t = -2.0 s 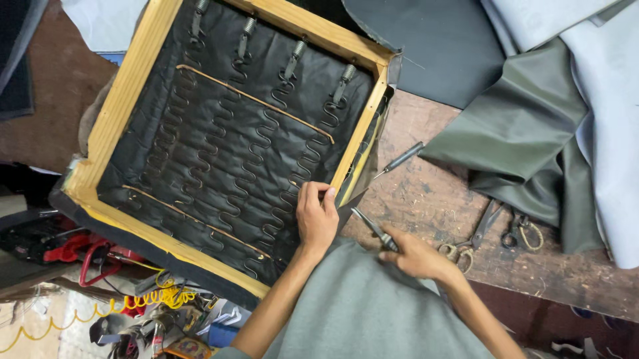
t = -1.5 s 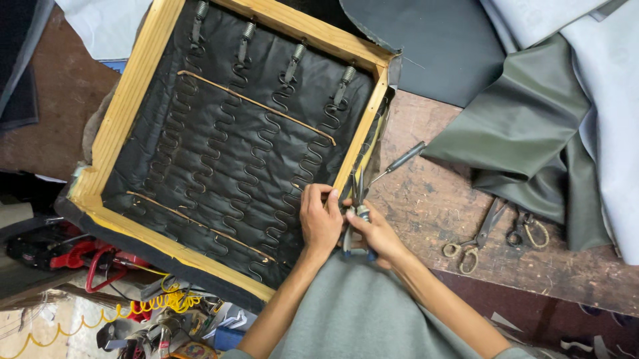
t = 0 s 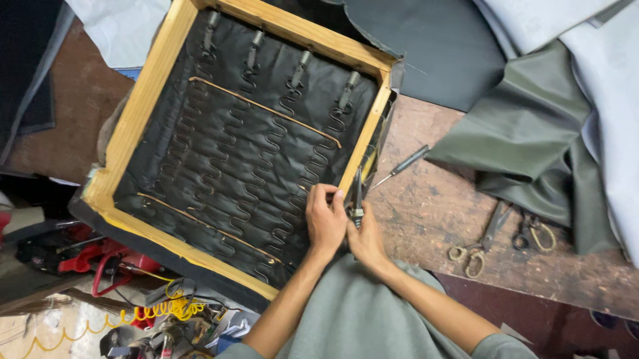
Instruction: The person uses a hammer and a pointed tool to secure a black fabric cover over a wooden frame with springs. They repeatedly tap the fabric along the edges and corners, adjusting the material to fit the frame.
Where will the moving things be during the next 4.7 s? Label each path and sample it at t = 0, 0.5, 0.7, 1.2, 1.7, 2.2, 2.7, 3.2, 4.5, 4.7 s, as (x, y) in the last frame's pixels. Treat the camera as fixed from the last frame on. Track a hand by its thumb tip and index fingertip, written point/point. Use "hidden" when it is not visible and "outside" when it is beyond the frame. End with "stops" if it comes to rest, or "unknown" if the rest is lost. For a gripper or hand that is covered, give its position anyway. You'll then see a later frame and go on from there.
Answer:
blue-handled long-nose pliers: (356, 211) (360, 213) (364, 215) (399, 234) (370, 194) (372, 193) (381, 197) (373, 191) (385, 174) (380, 156)
right hand: (348, 218)/(355, 204) (344, 217)/(355, 207) (348, 217)/(353, 215) (395, 245)/(386, 226) (356, 201)/(362, 191) (357, 196)/(362, 198) (364, 206)/(366, 195) (358, 198)/(363, 185) (372, 184)/(374, 173) (363, 159)/(368, 155)

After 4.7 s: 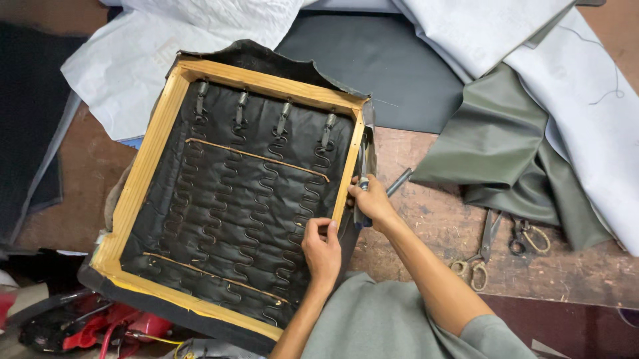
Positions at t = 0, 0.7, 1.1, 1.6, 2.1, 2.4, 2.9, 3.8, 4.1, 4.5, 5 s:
blue-handled long-nose pliers: (363, 181) (383, 180) (392, 170) (370, 172) (386, 181) (415, 218) (374, 170) (383, 160) (399, 205) (433, 256) (439, 256)
left hand: (334, 221)/(329, 223) (335, 222)/(330, 223) (336, 221)/(331, 223) (336, 222)/(331, 224) (337, 222)/(332, 223) (336, 223)/(332, 224) (336, 224)/(332, 225) (334, 225)/(330, 226) (335, 227)/(331, 229) (355, 193)/(350, 184) (407, 155)/(405, 139)
right hand: (348, 185)/(352, 181) (366, 175)/(371, 183) (383, 172)/(383, 176) (354, 176)/(358, 179) (389, 190)/(385, 191) (409, 230)/(407, 212) (360, 175)/(362, 170) (377, 160)/(376, 166) (398, 216)/(395, 212) (435, 268)/(435, 253) (434, 268)/(443, 248)

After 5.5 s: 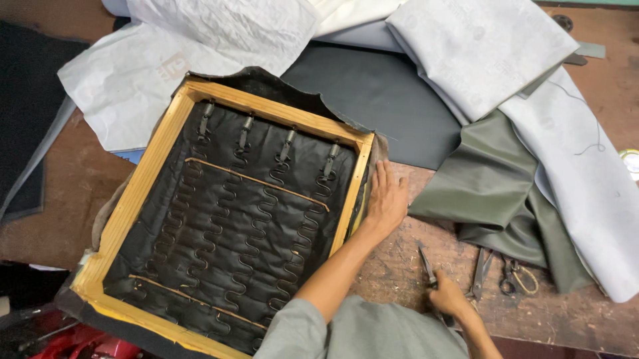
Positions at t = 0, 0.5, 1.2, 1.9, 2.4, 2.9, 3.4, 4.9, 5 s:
blue-handled long-nose pliers: (432, 280) (397, 213) (362, 195) (359, 191) (381, 189) (369, 199) (360, 199) (366, 202) (370, 203)
left hand: (400, 197)/(400, 179) (373, 147)/(379, 139) (375, 150)/(374, 145) (372, 147)/(369, 146) (373, 146)/(368, 144) (372, 147)/(368, 145) stops
right hand: (426, 289)/(430, 275) (385, 235)/(384, 211) (350, 209)/(360, 192) (350, 202)/(366, 184) (384, 185)/(371, 187) (356, 206)/(361, 192) (350, 207)/(359, 197) (363, 202)/(358, 196) (364, 200)/(361, 195)

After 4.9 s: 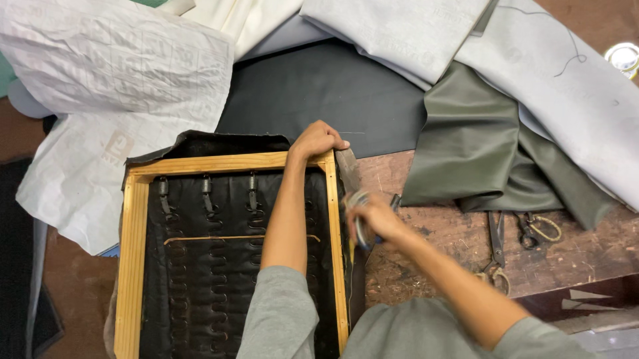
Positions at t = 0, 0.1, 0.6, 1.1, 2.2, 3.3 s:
blue-handled long-nose pliers: (355, 203) (359, 203) (358, 205) (389, 224) (377, 160) (365, 132)
wooden seat frame with springs and black cover: (240, 272) (241, 273) (244, 269) (248, 274) (273, 266) (241, 279)
left hand: (345, 146)/(342, 145) (346, 146)/(341, 146) (347, 147)/(341, 148) (349, 154)/(343, 156) (337, 164)/(344, 155) (339, 144)/(342, 143)
right hand: (352, 206)/(346, 200) (352, 203)/(348, 198) (347, 224)/(339, 216) (377, 236)/(374, 222) (360, 168)/(368, 159) (350, 144)/(355, 134)

